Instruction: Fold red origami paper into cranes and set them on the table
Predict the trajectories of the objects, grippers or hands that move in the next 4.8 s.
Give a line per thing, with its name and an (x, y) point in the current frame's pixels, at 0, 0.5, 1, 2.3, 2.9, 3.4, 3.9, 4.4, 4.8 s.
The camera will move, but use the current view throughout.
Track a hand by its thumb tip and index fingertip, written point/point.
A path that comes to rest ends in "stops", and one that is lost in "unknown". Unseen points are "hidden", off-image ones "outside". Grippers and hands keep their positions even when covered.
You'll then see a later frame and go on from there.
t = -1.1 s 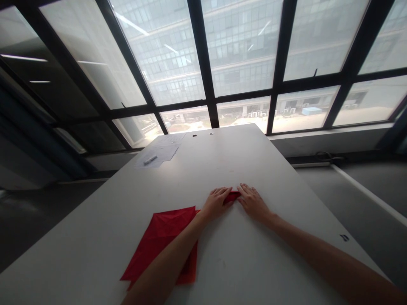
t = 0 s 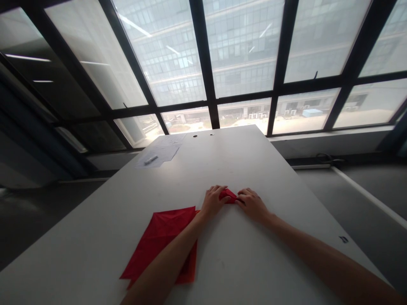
small folded red origami paper: (229, 196) (234, 196) (237, 196) (235, 201) (232, 201) (231, 202) (237, 194) (235, 198) (234, 196)
left hand: (229, 197)/(229, 187) (230, 201)/(232, 200) (234, 204)/(236, 205) (226, 194)/(227, 194) (226, 194)/(229, 191) (229, 195)/(227, 181) (236, 201)/(234, 188) (232, 202)/(235, 191) (229, 199)/(231, 186)
right hand: (237, 200)/(236, 201) (242, 196)/(239, 189) (245, 195)/(238, 192) (242, 195)/(242, 196) (240, 195)/(235, 192) (237, 200)/(234, 187) (243, 195)/(243, 178) (237, 201)/(234, 189) (237, 202)/(238, 187)

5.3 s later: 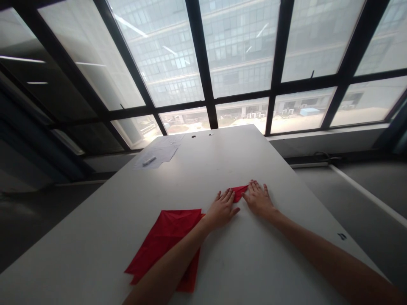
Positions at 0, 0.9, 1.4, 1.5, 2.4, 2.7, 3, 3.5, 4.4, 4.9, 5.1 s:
left hand: (239, 208)/(236, 192) (234, 204)/(227, 190) (228, 195)/(231, 194) (228, 194)/(231, 194) (229, 194)/(229, 189) (229, 197)/(231, 191) (223, 193)/(226, 188) (222, 195)/(224, 187) (224, 193)/(230, 189) (227, 193)/(228, 194) (233, 199)/(234, 203)
right hand: (243, 193)/(246, 182) (239, 198)/(239, 187) (238, 198)/(236, 187) (238, 198)/(235, 188) (236, 196)/(233, 195) (237, 199)/(235, 202) (236, 209)/(235, 210) (232, 204)/(233, 206) (240, 199)/(238, 203) (238, 196)/(239, 200) (239, 191)/(241, 197)

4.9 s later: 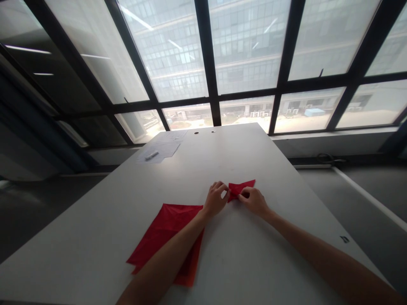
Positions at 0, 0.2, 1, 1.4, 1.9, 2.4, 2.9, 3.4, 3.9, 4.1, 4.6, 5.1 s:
left hand: (229, 191)/(230, 192) (235, 196)/(236, 201) (236, 201)/(239, 196) (237, 199)/(241, 197) (232, 190)/(229, 177) (230, 191)/(229, 191) (231, 192)/(235, 190) (240, 200)/(241, 188) (237, 197)/(239, 195) (236, 198)/(237, 199) (233, 196)/(236, 193) (230, 195)/(232, 193)
right hand: (239, 194)/(241, 198) (241, 189)/(243, 195) (235, 195)/(237, 190) (245, 187)/(245, 189) (247, 188)/(248, 190) (241, 194)/(240, 196) (240, 195)/(240, 196) (246, 187)/(244, 180) (243, 185)/(244, 180) (246, 182)/(246, 177) (245, 189)/(246, 190) (242, 194)/(240, 193)

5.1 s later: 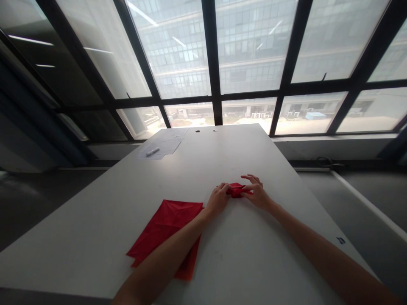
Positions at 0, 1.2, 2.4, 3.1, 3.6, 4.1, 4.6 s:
left hand: (229, 194)/(232, 192) (233, 196)/(236, 195) (239, 205)/(241, 189) (239, 210)/(241, 192) (240, 204)/(237, 185) (241, 206)/(238, 188) (239, 202)/(238, 187)
right hand: (242, 193)/(240, 192) (244, 192)/(245, 194) (238, 203)/(237, 187) (244, 194)/(253, 182) (239, 201)/(241, 188) (240, 198)/(236, 186) (240, 198)/(236, 188)

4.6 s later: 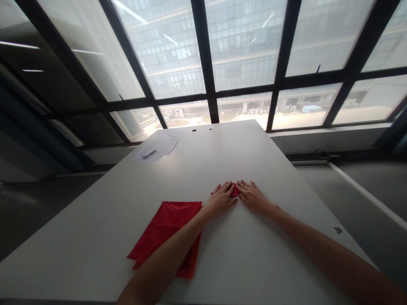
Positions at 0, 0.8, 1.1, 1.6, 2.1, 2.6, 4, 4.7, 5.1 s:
left hand: (238, 199)/(236, 184) (239, 204)/(236, 185) (235, 196)/(234, 182) (233, 195)/(235, 190) (230, 191)/(233, 191) (236, 199)/(239, 185) (229, 191)/(231, 189) (240, 202)/(236, 186) (236, 199)/(237, 187)
right hand: (239, 195)/(235, 185) (238, 195)/(234, 182) (238, 196)/(234, 185) (238, 195)/(235, 187) (242, 187)/(238, 189) stops

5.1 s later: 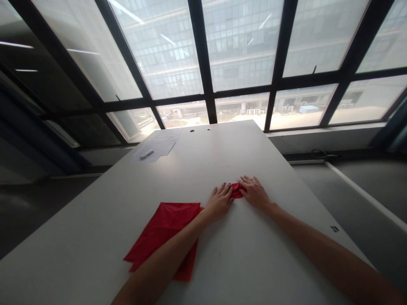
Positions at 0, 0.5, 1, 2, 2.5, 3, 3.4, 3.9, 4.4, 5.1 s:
left hand: (234, 199)/(235, 187) (231, 198)/(236, 194) (231, 194)/(233, 195) (230, 190)/(233, 190) (235, 201)/(235, 186) (231, 194)/(236, 191) (236, 203)/(238, 188) (238, 207)/(237, 188) (224, 189)/(224, 183) (229, 192)/(232, 190)
right hand: (241, 189)/(236, 184) (239, 192)/(234, 192) (239, 191)/(236, 186) (239, 187)/(239, 189) (238, 195)/(239, 191) (239, 191)/(237, 193) (238, 190)/(236, 189) (241, 187)/(238, 179) (240, 190)/(236, 183) (239, 191)/(236, 191)

